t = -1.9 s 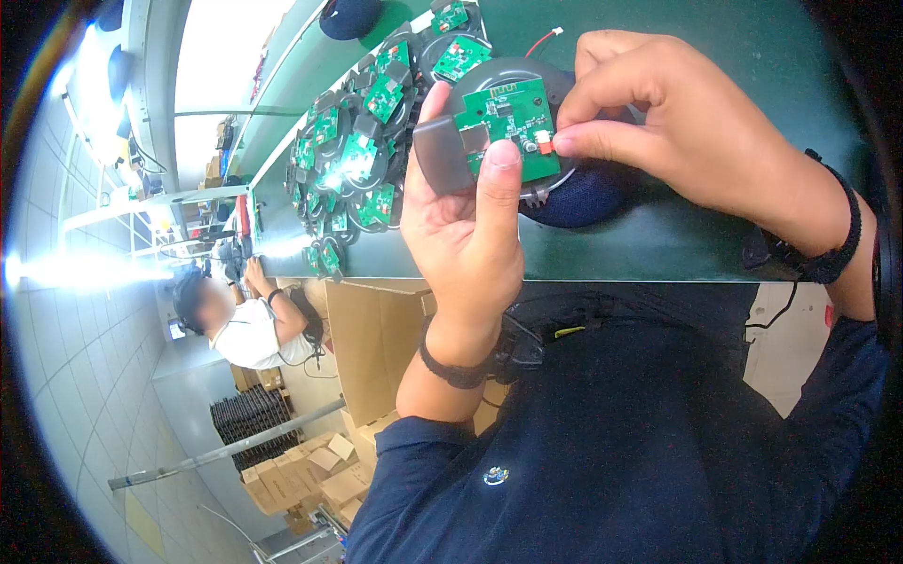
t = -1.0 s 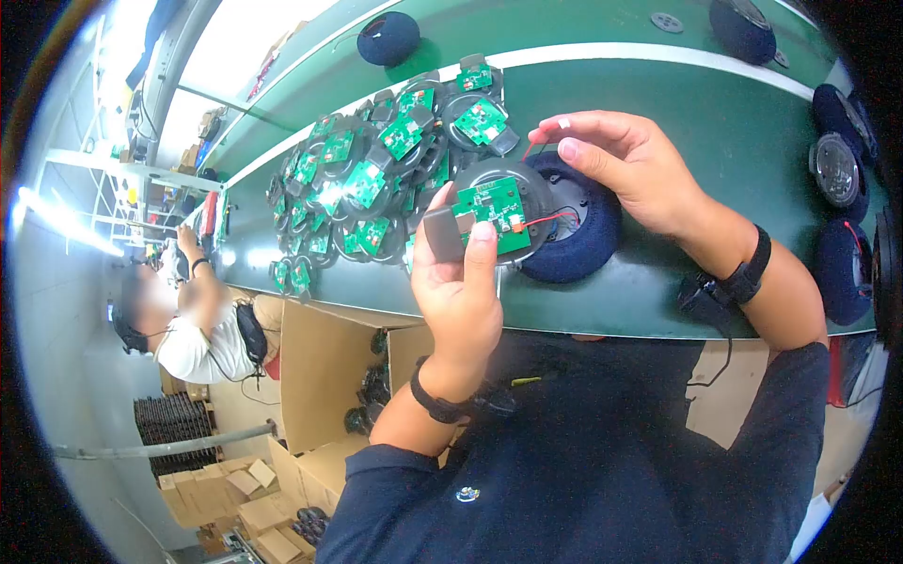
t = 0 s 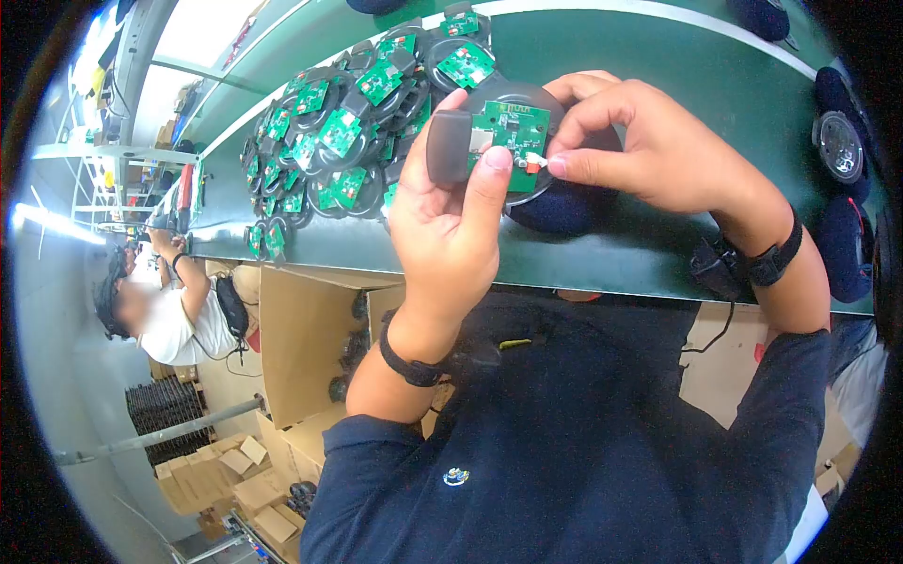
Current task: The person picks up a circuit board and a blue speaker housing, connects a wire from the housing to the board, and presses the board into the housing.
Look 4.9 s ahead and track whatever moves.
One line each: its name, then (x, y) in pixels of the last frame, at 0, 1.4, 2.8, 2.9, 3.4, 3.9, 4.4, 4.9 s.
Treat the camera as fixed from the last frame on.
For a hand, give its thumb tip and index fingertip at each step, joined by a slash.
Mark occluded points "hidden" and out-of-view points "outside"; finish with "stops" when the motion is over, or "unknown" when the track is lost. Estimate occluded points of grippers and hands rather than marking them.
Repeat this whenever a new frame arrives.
round black cover with green circuit board: (508, 141) (506, 134) (514, 130) (497, 128) (502, 125) (540, 108) (563, 100) (557, 146)
small dark round disc: hidden hidden hidden hidden hidden (575, 84) (571, 116) (566, 149)
left hand: (500, 158)/(459, 95) (500, 144)/(460, 93) (513, 142)/(465, 87) (489, 130)/(443, 84) (490, 126)/(451, 82) (520, 136)/(530, 95) (548, 122)/(572, 74) (539, 154)/(527, 108)
right hand: (563, 175)/(565, 164) (560, 152)/(559, 149) (563, 147)/(568, 137) (562, 143)/(564, 127) (565, 155)/(573, 128) (580, 140)/(564, 82) (596, 102)/(575, 81) (563, 213)/(537, 53)

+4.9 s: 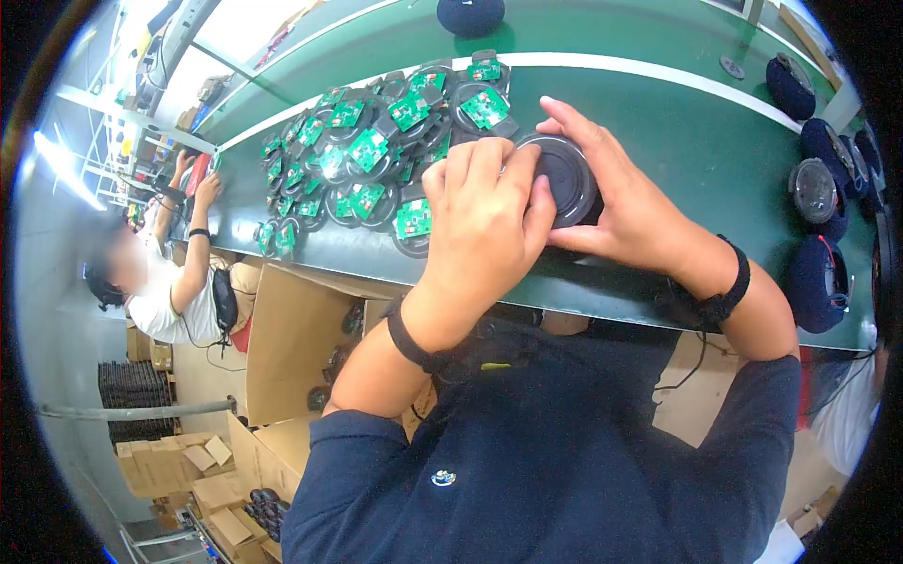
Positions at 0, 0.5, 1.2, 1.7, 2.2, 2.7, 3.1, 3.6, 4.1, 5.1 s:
round black cover with green circuit board: (553, 180) (555, 169) (574, 142) (654, 44) (669, 19) (678, 15) (695, 19) stops
blue speaker housing: (571, 211) (570, 198) (581, 163) (644, 68) (664, 36) (674, 32) (689, 36) stops
small dark round disc: (559, 180) (557, 165) (572, 139) (589, 5) (582, 29) (600, 30) stops
blue speaker housing: (470, 14) (470, 14) (470, 14) (470, 14) (470, 14) outside (581, 46) (585, 159) (582, 219) (582, 219)
round black cover with green circuit board: (415, 223) (415, 223) (415, 223) (415, 223) (415, 223) (415, 223) (415, 223) (415, 223) (415, 223) (423, 242)
left hand: (538, 187)/(533, 149) (552, 146)/(536, 121) (569, 113)/(559, 100) outside (579, 44)/(569, 36) (522, 29)/outside (566, 92)/(567, 45) (563, 225)/(553, 157) (485, 215)/(472, 170) (421, 224)/(404, 195)
right hand: (552, 236)/(546, 107) (546, 219)/(553, 91) (552, 187)/(582, 67) (638, 60)/(685, 24) (658, 22)/(685, 11) (665, 19)/(711, 16) outside (598, 148)/(632, 150) (608, 179)/(605, 163) (582, 221)/(578, 197)

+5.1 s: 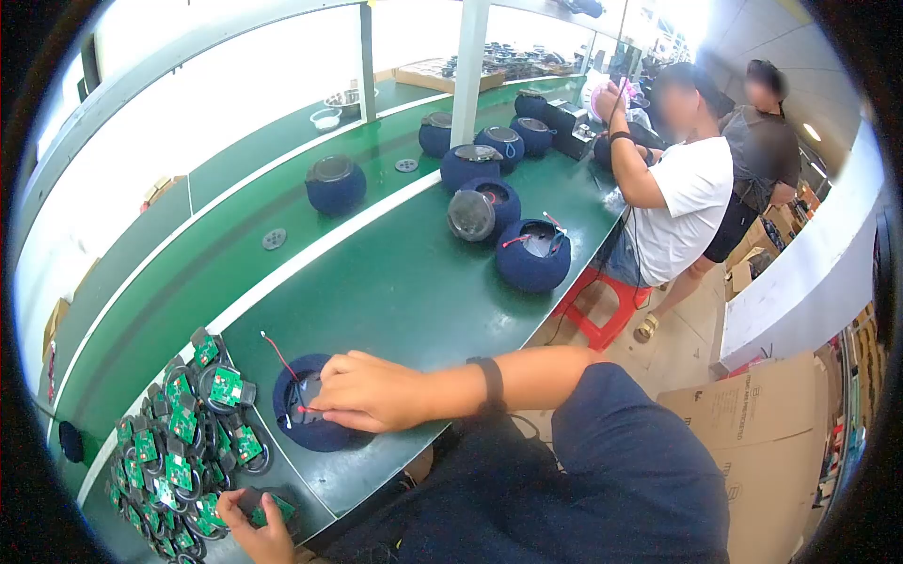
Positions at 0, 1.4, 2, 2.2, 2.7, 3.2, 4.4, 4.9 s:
round black cover with green circuit board: (271, 510) (282, 439) (291, 429) (293, 426) (291, 428) (292, 427) (296, 435) (284, 439)
left hand: (258, 500)/(230, 488) (282, 457)/(229, 433) (297, 451)/(233, 426) (303, 449)/(239, 424) (291, 443)/(246, 421) (295, 441)/(238, 421) (293, 454)/(242, 429) (279, 456)/(234, 437)
right hand: (333, 424)/(318, 412) (322, 432)/(317, 424) (333, 424)/(330, 417) (333, 419)/(327, 415) (324, 420)/(320, 412) (324, 420)/(329, 413) (299, 365)/(303, 359) (281, 371)/(268, 374)

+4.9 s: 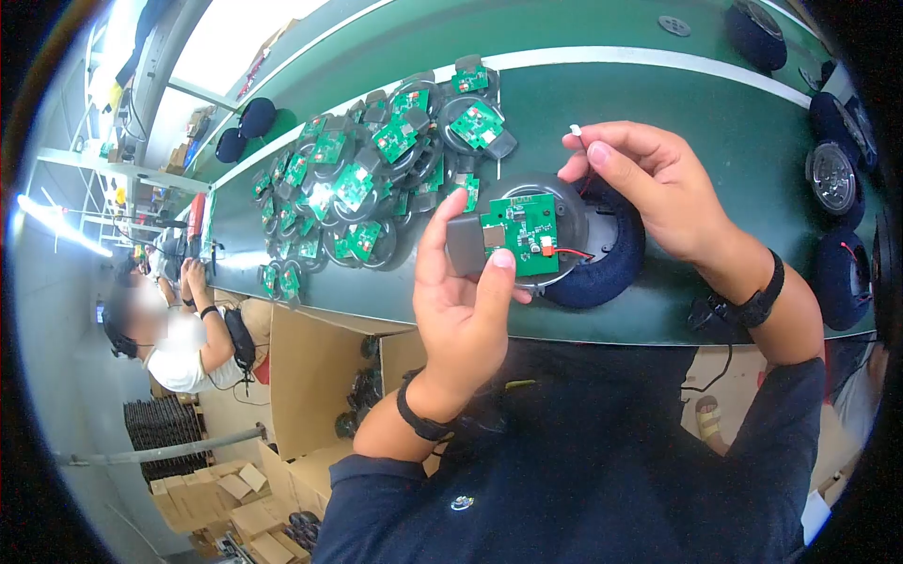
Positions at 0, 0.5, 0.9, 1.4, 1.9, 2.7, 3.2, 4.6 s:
round black cover with green circuit board: (523, 233) (531, 235) (541, 230) (547, 219) (527, 221) (530, 215) stops
left hand: (507, 253)/(459, 191) (514, 259)/(455, 191) (527, 263)/(459, 194) (532, 246)/(472, 179) (506, 251)/(467, 188) (513, 245)/(459, 179) (522, 247)/(466, 179) (517, 237)/(477, 174)
right hand: (593, 156)/(566, 146) (600, 234)/(599, 232) (592, 239)/(594, 238) (593, 234)/(591, 234) (576, 246)/(578, 238) (572, 244)/(574, 233) (577, 245)/(579, 232) (579, 231)/(564, 177)

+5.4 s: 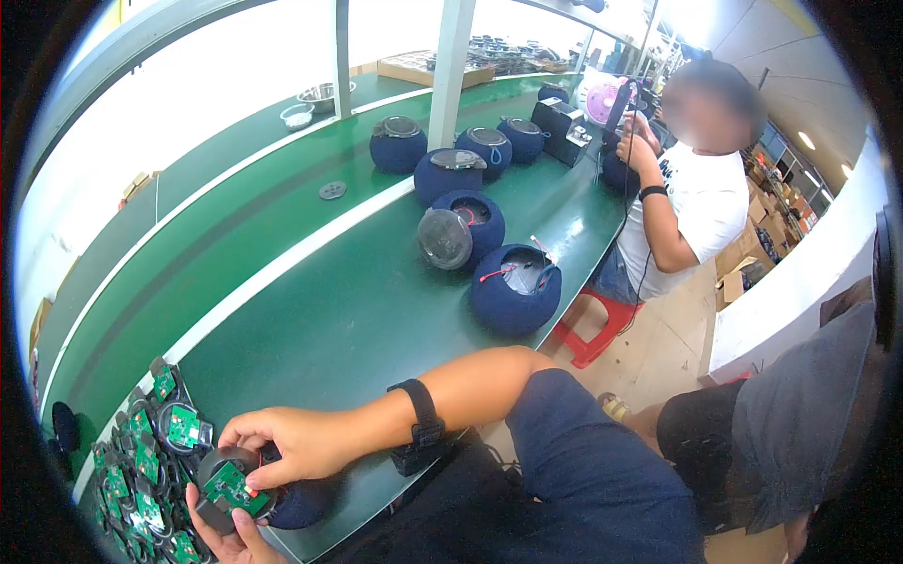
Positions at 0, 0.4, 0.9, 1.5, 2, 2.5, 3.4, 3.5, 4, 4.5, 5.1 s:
blue speaker housing: (299, 491) (299, 491) (299, 491) (283, 484) (283, 474) (285, 476) (274, 490) stops
round black cover with green circuit board: (233, 488) (230, 475) (234, 483) (240, 487) (245, 483) (249, 484) (244, 473) (243, 474) (233, 446) (236, 440) (234, 449)
small dark round disc: hidden hidden (212, 494) (222, 504) (227, 502) (230, 506) (170, 326) hidden hidden hidden hidden
left hand: (235, 511)/(192, 484) (230, 496)/(187, 469) (240, 502)/(211, 486) (250, 492)/(213, 464) (241, 461)/(226, 463) (241, 469)/(226, 462) (174, 316)/(175, 317) (174, 317)/(172, 315) (167, 450)/(173, 448) (238, 497)/(228, 494) (236, 472)/(222, 462)
right hand: (256, 491)/(227, 461) (254, 465)/(223, 443) (273, 480)/(241, 454) (292, 500)/(219, 455) (292, 500)/(220, 450) (291, 500)/(232, 448) (287, 496)/(243, 452) (287, 497)/(243, 452) (246, 447)/(227, 406) (249, 441)/(222, 389) (253, 474)/(223, 383)

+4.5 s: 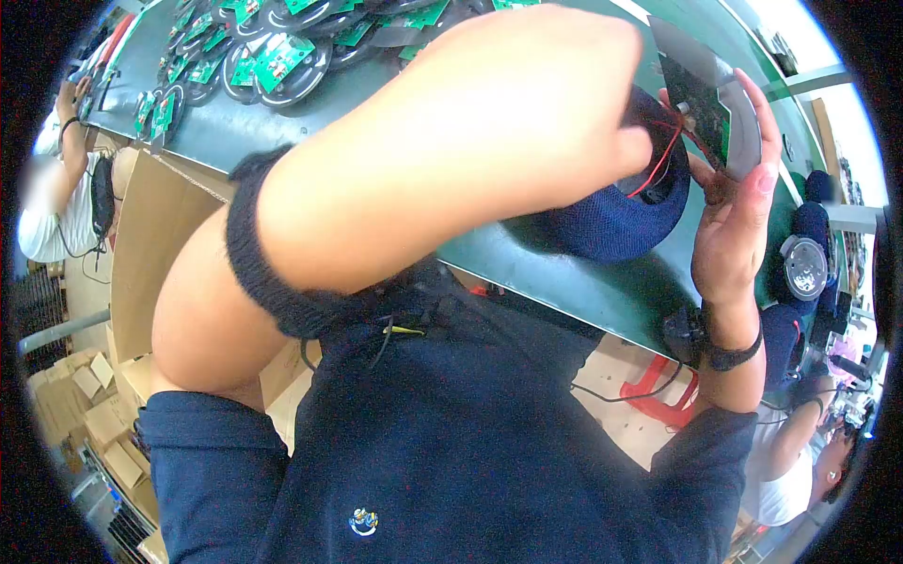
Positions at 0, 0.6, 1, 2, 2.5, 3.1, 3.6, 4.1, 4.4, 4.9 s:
blue speaker housing: (614, 190) (614, 190) (614, 190) (584, 185) (613, 166) (726, 50) (747, 69) stops
round black cover with green circuit board: (705, 110) (715, 118) (682, 115) (614, 157) (628, 151) (739, 40) (762, 63) stops
small dark round disc: hidden hidden hidden outside outside outside outside outside (662, 14) (662, 14)
left hand: (645, 128)/(601, 95) (633, 105)/(625, 73) (588, 139)/(589, 108) (651, 61)/(638, 80) (618, 131)/(605, 56) (610, 176)/(590, 83) (621, 194)/(611, 106) (613, 164)/(601, 93) unknown
right hand: (772, 164)/(726, 76) (760, 185)/(747, 83) (749, 181)/(740, 84) (608, 234)/(662, 125) (582, 248)/(669, 116) (732, 48)/(753, 40) (691, 34)/(709, 12) (645, 1)/outside (639, 38)/(647, 33) (640, 67)/(640, 74)

